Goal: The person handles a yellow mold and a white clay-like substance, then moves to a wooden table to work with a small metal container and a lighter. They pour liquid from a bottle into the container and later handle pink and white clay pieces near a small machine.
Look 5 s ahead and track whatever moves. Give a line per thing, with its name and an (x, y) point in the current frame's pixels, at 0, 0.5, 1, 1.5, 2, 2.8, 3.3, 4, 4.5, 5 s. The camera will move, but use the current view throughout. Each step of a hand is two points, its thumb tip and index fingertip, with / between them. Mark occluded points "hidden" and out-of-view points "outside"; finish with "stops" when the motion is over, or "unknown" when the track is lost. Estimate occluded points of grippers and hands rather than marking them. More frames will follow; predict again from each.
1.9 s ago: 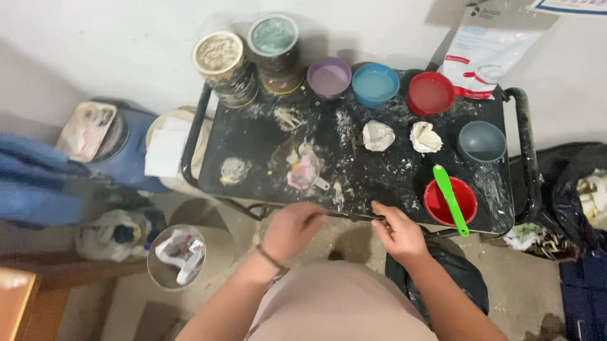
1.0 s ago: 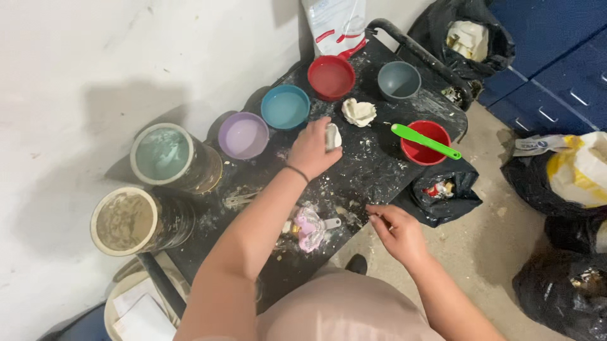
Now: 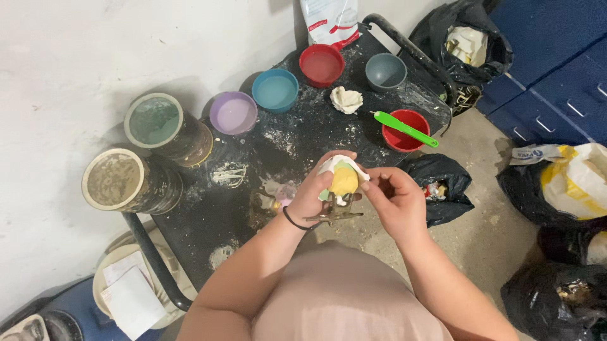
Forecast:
white plaster cast: (340, 166) (341, 178) (335, 182) (335, 180) (339, 170) (339, 173) (350, 170) (340, 174) (335, 187) (337, 183)
green and yellow dental mold on metal articulator: (342, 183) (346, 193) (347, 192) (345, 191) (341, 184) (336, 188) (353, 183) (355, 179) (352, 187) (354, 185)
left hand: (333, 174)/(357, 154) (341, 186)/(355, 165) (341, 186)/(345, 163) (338, 183)/(344, 163) (324, 169)/(341, 158) (320, 172)/(337, 162) (345, 179)/(348, 155) (348, 210)/(339, 148) (340, 218)/(351, 154) (342, 214)/(353, 161)
right hand: (361, 185)/(367, 175) (362, 183)/(361, 175) (361, 178)/(358, 175) (363, 178)/(360, 177) (385, 182)/(382, 178) (475, 215)/(484, 211) (356, 219)/(359, 203) (357, 204)/(371, 199) (358, 209)/(370, 200) (362, 206)/(371, 197)

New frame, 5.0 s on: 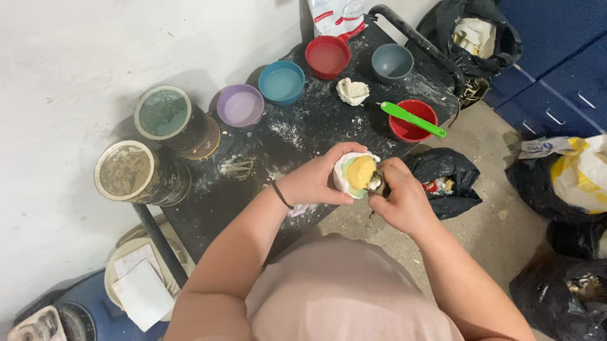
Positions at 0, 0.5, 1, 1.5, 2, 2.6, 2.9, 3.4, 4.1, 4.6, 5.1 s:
white plaster cast: (345, 170) (352, 165) (374, 166) (373, 168) (331, 153) (323, 165) (327, 159) (337, 158) (340, 165) (343, 165) (350, 159)
green and yellow dental mold on metal articulator: (361, 174) (378, 171) (405, 161) (411, 159) (389, 147) (347, 145) stops
left hand: (350, 202)/(361, 150) (362, 199)/(366, 140) (384, 195)/(375, 140) (384, 189)/(372, 140) (338, 178)/(320, 136) (332, 172)/(320, 149) (338, 164)/(325, 148) (350, 163)/(338, 147) (350, 168)/(338, 150) (339, 155)/(339, 149) (339, 151)/(342, 144)
right hand: (370, 196)/(379, 187) (392, 185)/(393, 167) (393, 179)/(406, 141) (415, 166)/(398, 136) (380, 152)/(374, 148) (346, 155)/(365, 133) (332, 173)/(347, 148) (359, 163)/(356, 156) (435, 174)/(440, 169) (500, 191)/(515, 188) (421, 182)/(420, 183)

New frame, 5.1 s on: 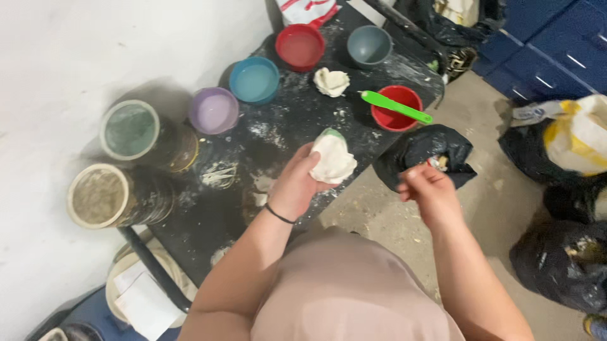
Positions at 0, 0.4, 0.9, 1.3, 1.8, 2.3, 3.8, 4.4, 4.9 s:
white plaster cast: (333, 159) (296, 137) (308, 103) (298, 101) stops
left hand: (319, 154)/(323, 145) (268, 125)/(284, 125) (284, 76)/(295, 89) (283, 99)/(281, 104) (212, 176)/(233, 194) (278, 176)/(307, 161) (359, 211)/(352, 166) (260, 284)/(270, 222) outside
right hand: (409, 174)/(408, 174) (356, 182)/(357, 151) (365, 191)/(365, 168) (365, 195)/(365, 182) (357, 177)/(362, 195) (291, 252)/(273, 194) (350, 122)/(299, 115) (289, 235)/(262, 209) outside

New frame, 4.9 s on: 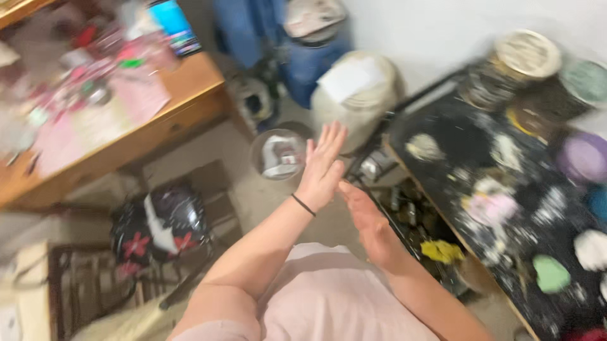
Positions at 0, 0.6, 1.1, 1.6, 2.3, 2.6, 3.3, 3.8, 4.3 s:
chair with black floral seat: (159, 227) (159, 227) (159, 227) (159, 227) (159, 227) (159, 227) (159, 227) (157, 226) (184, 242)
left hand: (344, 163)/(344, 130) (128, 244)/(145, 219) (105, 264)/(112, 286) (134, 227)/(136, 235) (144, 185)/(117, 178) (131, 196)/(105, 186) (115, 180)/(86, 169) (172, 268)/(160, 278) (220, 279)/(205, 286)
right hand: (391, 229)/(343, 176) (200, 224)/(184, 186) (190, 187)/(209, 186) (157, 144)/(136, 128) (156, 140)/(135, 126) (159, 140)/(133, 126) (155, 126)/(136, 128) (156, 124)/(134, 129) (161, 122)/(133, 127)

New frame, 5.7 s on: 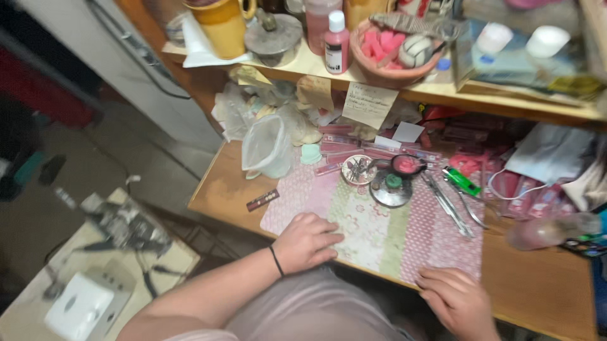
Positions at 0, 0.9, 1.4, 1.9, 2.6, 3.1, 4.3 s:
round metal alcohol burner: (391, 189) (391, 189) (391, 189) (391, 189) (367, 216) (363, 213) (360, 214)
small green burner cap: (394, 181) (394, 181) (394, 181) (394, 181) (373, 209) (372, 208) (418, 218)
left hand: (337, 256)/(343, 238) (315, 275)/(326, 248) (309, 271)/(323, 245) (316, 265)/(323, 246) (357, 194)/(376, 150) (347, 190)/(369, 146) (369, 254)/(358, 254)
right hand: (420, 293)/(419, 282) (405, 235)/(403, 257) (401, 237)/(400, 260) (391, 211)/(414, 187) (358, 234)/(391, 196) (365, 221)/(383, 195) (462, 176)/(470, 170)

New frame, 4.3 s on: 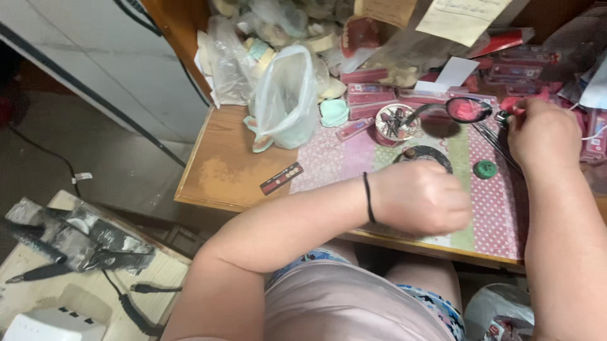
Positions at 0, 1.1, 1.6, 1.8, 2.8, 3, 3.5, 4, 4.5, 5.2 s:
green lighter: (504, 117) (545, 108) (492, 176) (487, 181) (475, 188) (502, 195) stops
dark strip of false teeth: (281, 178) (303, 178) (325, 170) (322, 171) (334, 158) (363, 179) (469, 158) (476, 98) (488, 95) (488, 95)
left hand: (468, 215)/(445, 219) (294, 181)/(305, 178) (314, 176)/(330, 155) (313, 179)/(320, 149) (317, 174)/(333, 166) (341, 185)/(356, 180) (381, 196)/(389, 169) (365, 182)/(371, 167) (362, 182)/(364, 174) (364, 184)/(365, 180)
right hand: (512, 119)/(521, 110) (539, 114)/(537, 96) (492, 182)/(497, 166) (489, 188)/(496, 172) (477, 188)/(479, 173) (442, 203)/(437, 188) (485, 175)/(483, 153) (480, 115)/(484, 101) (560, 112)/(555, 94) outside

